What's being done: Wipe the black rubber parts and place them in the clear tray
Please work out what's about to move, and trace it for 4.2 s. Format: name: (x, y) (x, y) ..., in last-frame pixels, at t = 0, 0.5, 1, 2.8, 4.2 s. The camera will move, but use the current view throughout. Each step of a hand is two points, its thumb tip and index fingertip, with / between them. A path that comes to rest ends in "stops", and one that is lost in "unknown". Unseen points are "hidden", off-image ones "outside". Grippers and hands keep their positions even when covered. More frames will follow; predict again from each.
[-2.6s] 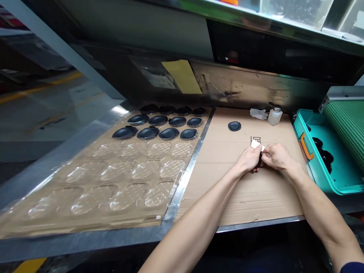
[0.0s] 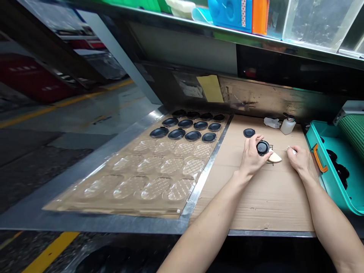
black rubber part: (262, 147) (251, 148) (242, 151) (243, 132) (243, 132)
cream half-round sponge: (275, 158) (275, 158) (275, 158) hidden (268, 148)
small white cloth: (290, 149) (290, 149) (289, 151) hidden (296, 158)
left hand: (271, 153)/(262, 136) (258, 145)/(254, 154) (245, 140)/(235, 134) outside (261, 144)/(270, 144)
right hand: (289, 148)/(288, 151) (289, 149)/(287, 151) (287, 151)/(285, 152) (289, 151)/(287, 152) (266, 154)/(264, 147)

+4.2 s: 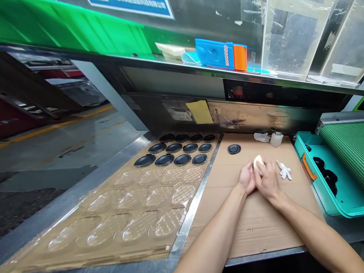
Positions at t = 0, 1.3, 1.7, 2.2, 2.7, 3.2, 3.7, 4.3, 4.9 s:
black rubber part: hidden (255, 164) (259, 166) (256, 170) (256, 170) (247, 162) (252, 166) (260, 174) (261, 175)
cream half-round sponge: (259, 163) (262, 170) (265, 176) (262, 164) (263, 166) (266, 174) stops
small white cloth: (284, 171) (284, 171) (284, 171) (284, 171) (284, 171) (271, 162) (272, 160) (265, 169) (266, 170)
left hand: (253, 159)/(261, 158) (252, 158)/(259, 156) (255, 160)/(263, 160) (253, 161)/(261, 159) (254, 161)/(262, 159) (242, 158)/(248, 151) (246, 158)/(260, 162) (258, 160)/(267, 172) (258, 160)/(267, 174)
right hand: (258, 168)/(256, 161) (262, 168)/(261, 163) (263, 172)/(260, 171) (261, 164)/(262, 158) (261, 166)/(263, 162) (271, 163)/(271, 166) (272, 160)/(270, 161) (265, 170)/(263, 172) (265, 170)/(263, 173)

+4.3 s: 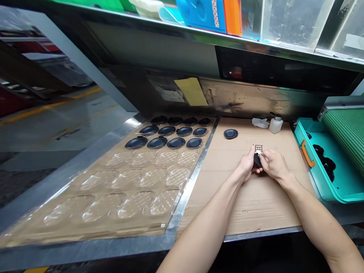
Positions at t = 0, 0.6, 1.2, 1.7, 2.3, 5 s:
black rubber part: (257, 161) (258, 161) (259, 164) (256, 163) (247, 149) (220, 176)
small white cloth: (262, 155) (263, 156) (262, 157) (264, 158) (289, 164) (289, 164)
left hand: (255, 146)/(263, 158) (255, 146)/(264, 160) (258, 148)/(264, 163) (255, 147)/(264, 160) (241, 137)/(251, 141) (306, 140)/(299, 128)

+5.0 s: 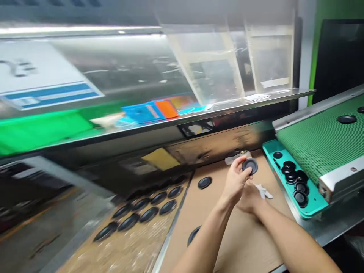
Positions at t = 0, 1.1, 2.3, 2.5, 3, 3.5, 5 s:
black rubber part: (250, 167) (222, 193) (220, 195) (224, 194) (223, 193) (220, 191) (221, 200)
small white cloth: (264, 191) (264, 191) (264, 191) (264, 191) (264, 191) hidden (220, 194)
left hand: (255, 167)/(250, 157) (220, 186)/(228, 183) (219, 189)/(227, 185) (220, 189)/(227, 184) (220, 189)/(227, 184) (213, 187)/(221, 184) (219, 189)/(226, 188)

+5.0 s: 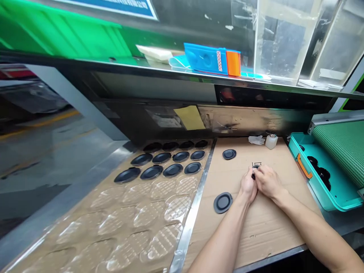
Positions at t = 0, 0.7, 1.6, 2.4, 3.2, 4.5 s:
cream half-round sponge: hidden hidden (273, 180) (260, 162) (266, 168) (266, 170)
small white cloth: (255, 169) (265, 164) (281, 163) (292, 177) stops
left hand: (253, 164)/(259, 166) (257, 163)/(262, 166) (252, 162)/(261, 163) (250, 164)/(259, 163) (240, 163)/(255, 164) (255, 163)/(265, 174)
right hand: (258, 175)/(255, 172) (263, 171)/(262, 172) (279, 164)/(278, 166) (258, 175)/(255, 167) (265, 172)/(265, 166) (266, 170)/(266, 173)

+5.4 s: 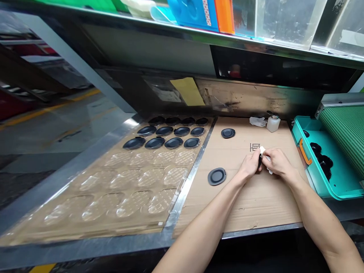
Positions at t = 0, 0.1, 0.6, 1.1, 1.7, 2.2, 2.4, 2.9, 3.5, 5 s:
black rubber part: (260, 161) (260, 162) (261, 160) (258, 162) (246, 152) (248, 152) (250, 152) (254, 150) (254, 151) (231, 134)
left hand: (259, 148)/(261, 168) (259, 149)/(262, 167) (261, 150)/(262, 169) (254, 149)/(262, 161) (241, 144)/(255, 146) (245, 146)/(253, 145) (245, 146)/(253, 145) (264, 155)/(248, 134) (259, 151)/(255, 144) (232, 140)/(235, 130)
right hand: (264, 157)/(264, 162) (264, 156)/(264, 161) (265, 157)/(265, 163) (266, 154)/(265, 159) (262, 155)/(261, 150) (253, 159)/(249, 153) (260, 156)/(258, 150) (261, 158)/(259, 153) (260, 157)/(258, 152) (257, 159)/(258, 156)

